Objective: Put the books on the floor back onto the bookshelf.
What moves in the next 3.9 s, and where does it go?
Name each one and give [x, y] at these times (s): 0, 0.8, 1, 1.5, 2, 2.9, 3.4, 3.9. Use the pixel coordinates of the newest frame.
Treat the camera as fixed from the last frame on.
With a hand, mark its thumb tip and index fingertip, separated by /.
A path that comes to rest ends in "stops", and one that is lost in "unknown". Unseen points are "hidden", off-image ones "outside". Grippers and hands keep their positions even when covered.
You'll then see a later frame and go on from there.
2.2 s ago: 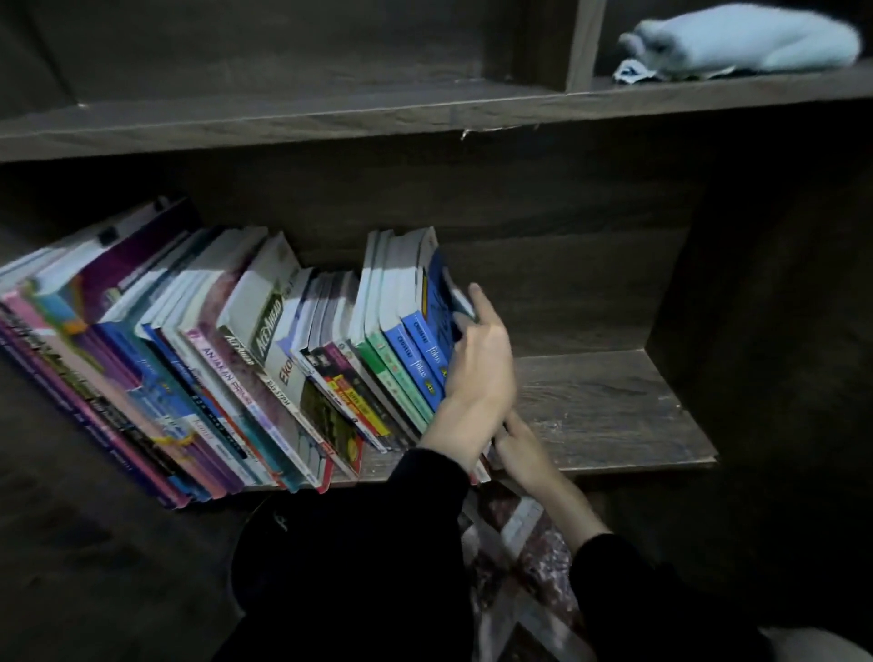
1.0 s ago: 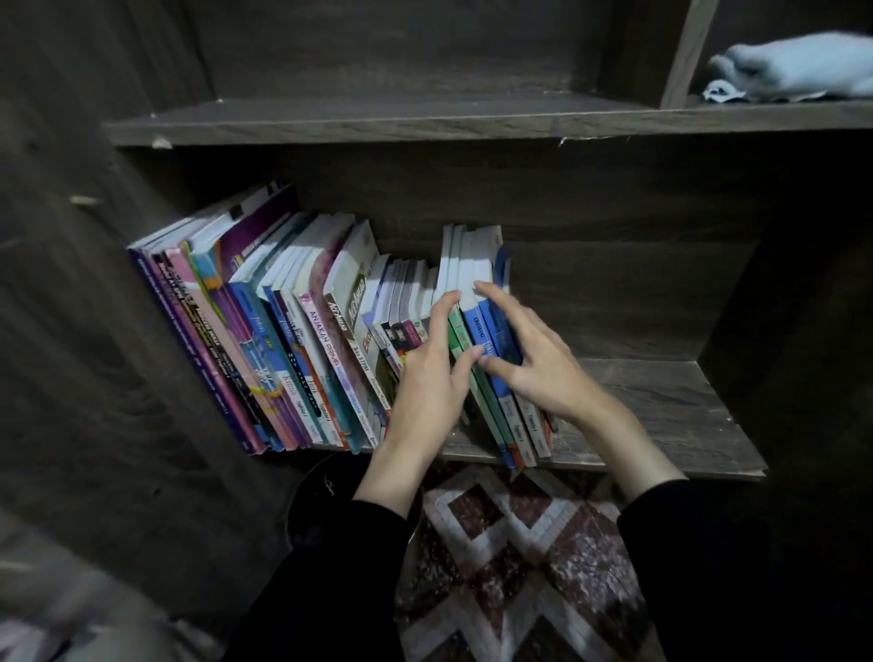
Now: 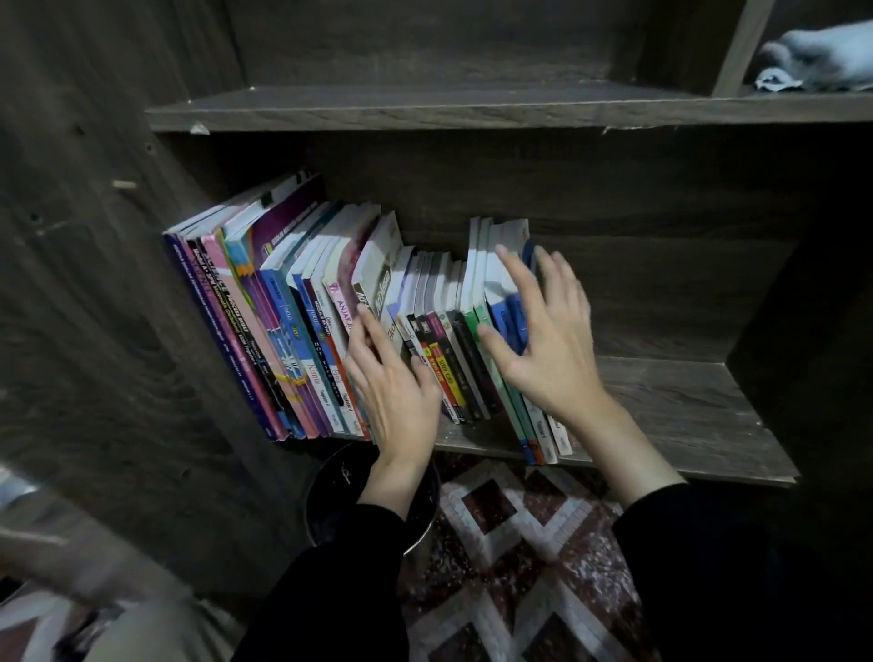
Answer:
green and red paperback books: hidden [379, 327] [378, 312] [379, 318] [362, 329] [363, 331] [364, 334] [363, 397]
left hand: [413, 356]/[355, 306] [382, 366]/[365, 290] [372, 357]/[362, 278] [374, 360]/[363, 282] [381, 388]/[360, 322] [394, 373]/[350, 327] [392, 388]/[349, 339] [390, 439]/[338, 396]
right hand: [481, 322]/[497, 244] [415, 293]/[360, 260] [420, 295]/[367, 259] [425, 294]/[368, 258] [422, 299]/[367, 262] [418, 301]/[364, 264] [414, 302]/[359, 264] [409, 305]/[355, 266]

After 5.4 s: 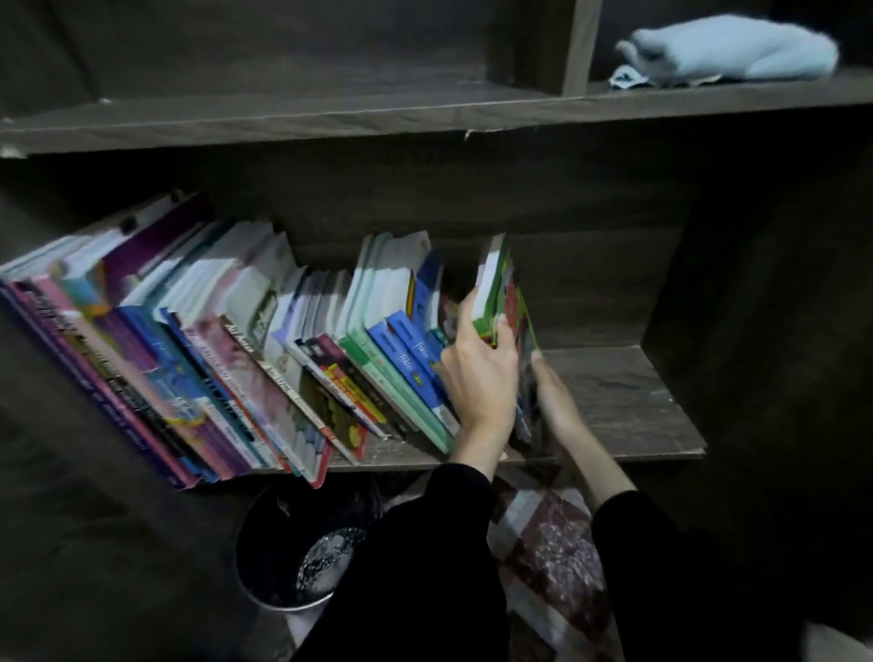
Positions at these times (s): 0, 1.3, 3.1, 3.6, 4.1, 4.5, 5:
green and red paperback books: [510, 332] [447, 353] [423, 350] stops
left hand: [500, 312]/[473, 282] [421, 365]/[325, 337] [234, 402]/[266, 407] [241, 411]/[229, 392] [199, 387]/[152, 317] [173, 357]/[130, 288] [156, 376]/[129, 307]
right hand: [521, 341]/[511, 360] [455, 350]/[444, 360] [236, 396]/[258, 349] [220, 382]/[236, 292] [210, 379]/[217, 269] [193, 352]/[178, 285] [195, 353]/[176, 284]

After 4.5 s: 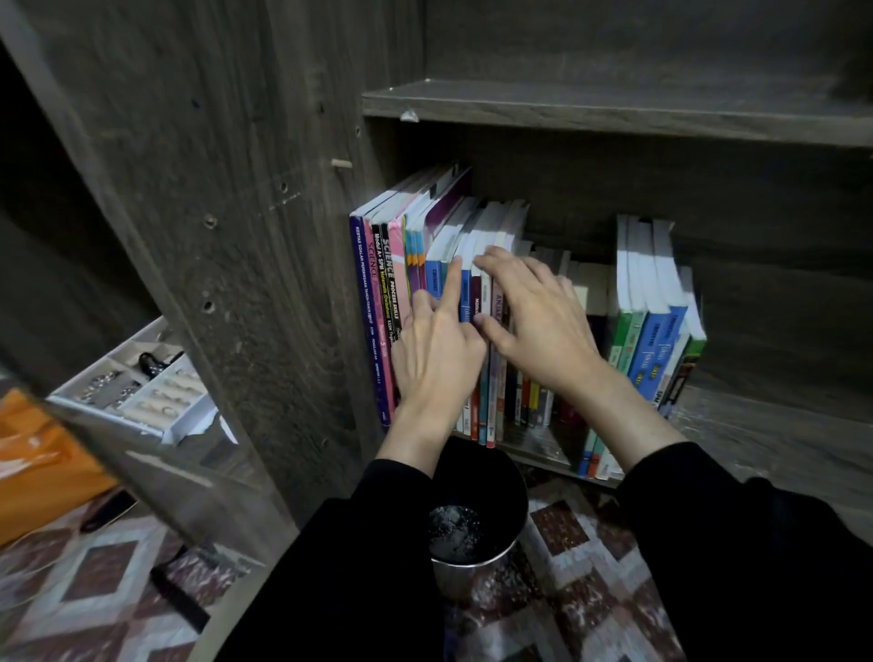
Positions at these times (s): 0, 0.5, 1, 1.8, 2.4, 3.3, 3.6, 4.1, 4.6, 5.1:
black and red Hot Tips book: hidden hidden [458, 274] [454, 318] [526, 485] [517, 413] [526, 381] [528, 352] [526, 315] [538, 293]
left hand: [458, 312]/[444, 245] [449, 325]/[444, 261] [465, 322]/[445, 262] [464, 358]/[438, 281] [499, 302]/[493, 218] [491, 274]/[483, 204] [499, 260]/[489, 191] [520, 291]/[510, 242] [496, 263]/[484, 211] [502, 230]/[495, 169]
right hand: [476, 312]/[478, 251] [476, 313]/[478, 249] [478, 315]/[478, 253] [498, 328]/[479, 250] [559, 306]/[527, 281] [568, 325]/[515, 283] [582, 335]/[528, 289] [571, 337]/[524, 285] [563, 336]/[518, 285] [568, 336]/[527, 290]

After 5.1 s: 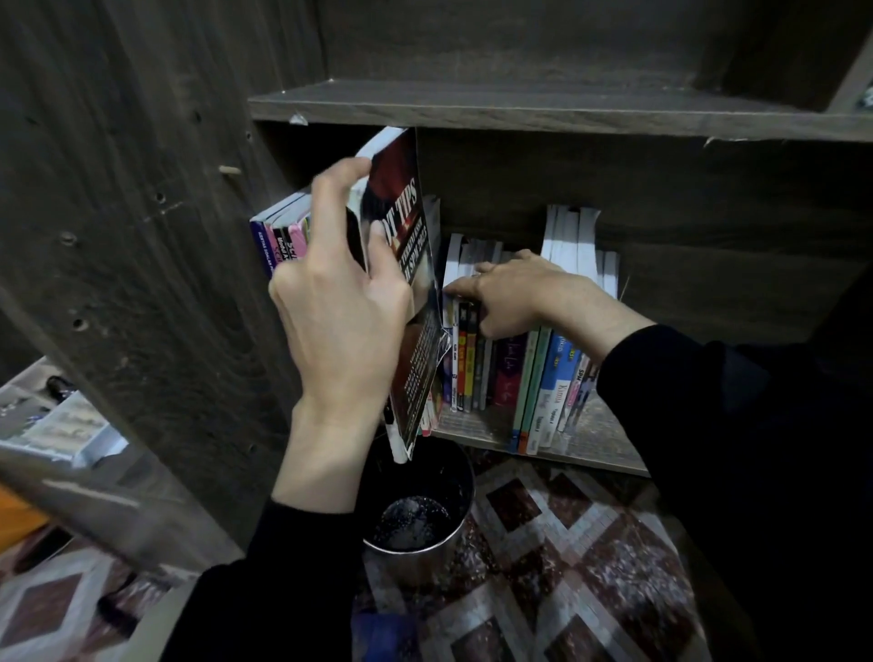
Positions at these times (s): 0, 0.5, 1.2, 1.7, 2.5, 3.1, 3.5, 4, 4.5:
black and red Hot Tips book: [406, 287] [415, 283] [429, 336] [421, 333] [421, 341] [422, 349] stops
left hand: [372, 229]/[357, 172] [384, 241]/[378, 177] [424, 342]/[408, 307] [444, 377]/[379, 357] [451, 366]/[383, 379] [412, 309]/[398, 252] [403, 332]/[390, 282] [408, 318]/[391, 282] [417, 298]/[405, 269]
right hand: [478, 323]/[440, 282] [479, 324]/[441, 282] [477, 321]/[441, 283] [473, 319]/[435, 281] [451, 310]/[420, 272] [453, 299]/[406, 230] [457, 299]/[408, 233] stops

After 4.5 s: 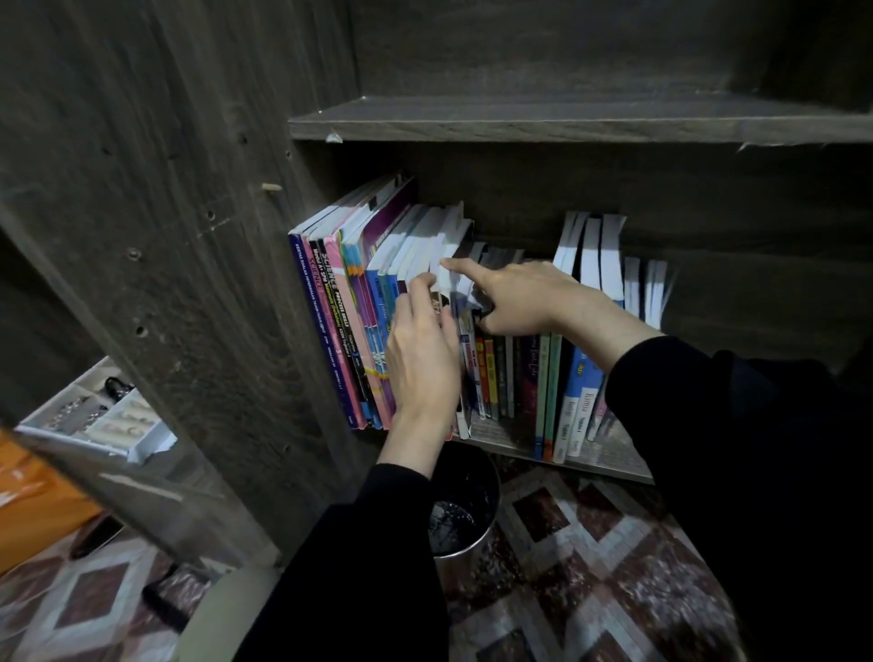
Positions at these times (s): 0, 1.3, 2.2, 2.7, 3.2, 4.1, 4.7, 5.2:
left hand: [445, 306]/[433, 278] [403, 383]/[404, 406] [409, 377]/[418, 384] [407, 374]/[415, 367] [395, 313]/[386, 241] [441, 399]/[420, 407] [425, 318]/[397, 292] [428, 303]/[416, 269]
right hand: [482, 306]/[440, 246] [479, 311]/[436, 244] [480, 311]/[438, 245] [479, 312]/[437, 246] [477, 311]/[437, 246] [475, 311]/[435, 241] [470, 297]/[438, 233] [471, 330]/[428, 255]

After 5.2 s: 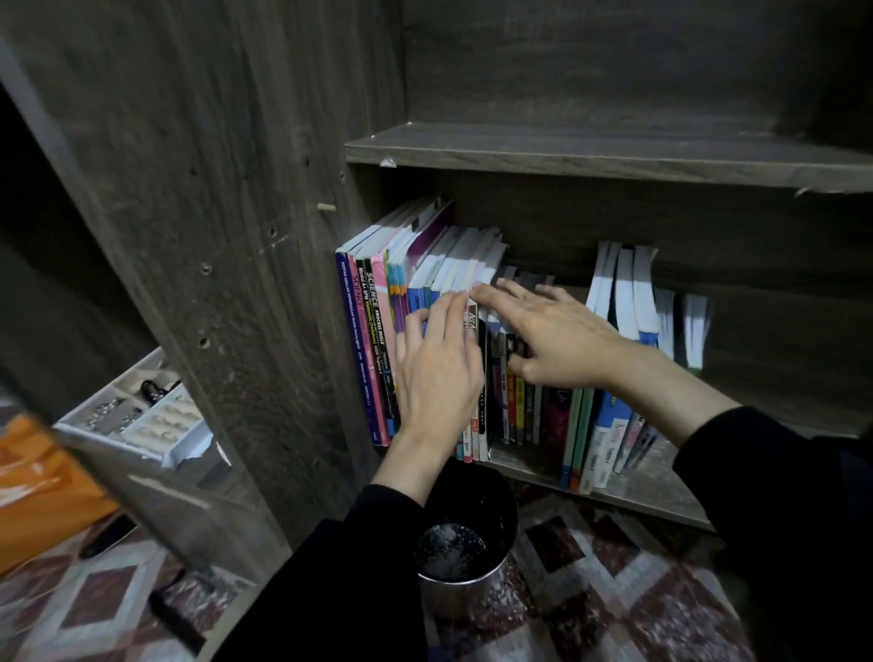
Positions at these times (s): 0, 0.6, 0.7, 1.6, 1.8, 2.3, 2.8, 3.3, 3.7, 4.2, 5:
pink Anjakan Prima book with thin white book: [462, 362] [460, 363] [461, 364] [451, 413] [427, 467] [330, 501] [332, 478] [347, 387] [380, 359] [418, 397] [416, 375]
left hand: [469, 326]/[458, 292] [469, 356]/[455, 334] [483, 348]/[447, 302] [445, 384]/[425, 343] [408, 395]/[385, 342] [318, 379]/[287, 311] [318, 348]/[278, 272] [326, 252]/[305, 168] [345, 247]/[328, 161] [407, 329]/[397, 279] [445, 415]/[393, 402]
right hand: [509, 356]/[470, 279] [509, 350]/[467, 282] [510, 351]/[469, 282] [507, 352]/[469, 283] [508, 350]/[467, 285] [437, 332]/[413, 263] [458, 332]/[439, 274] [458, 331]/[440, 271] [457, 334]/[440, 274] [460, 340]/[441, 273] [458, 346]/[434, 277]

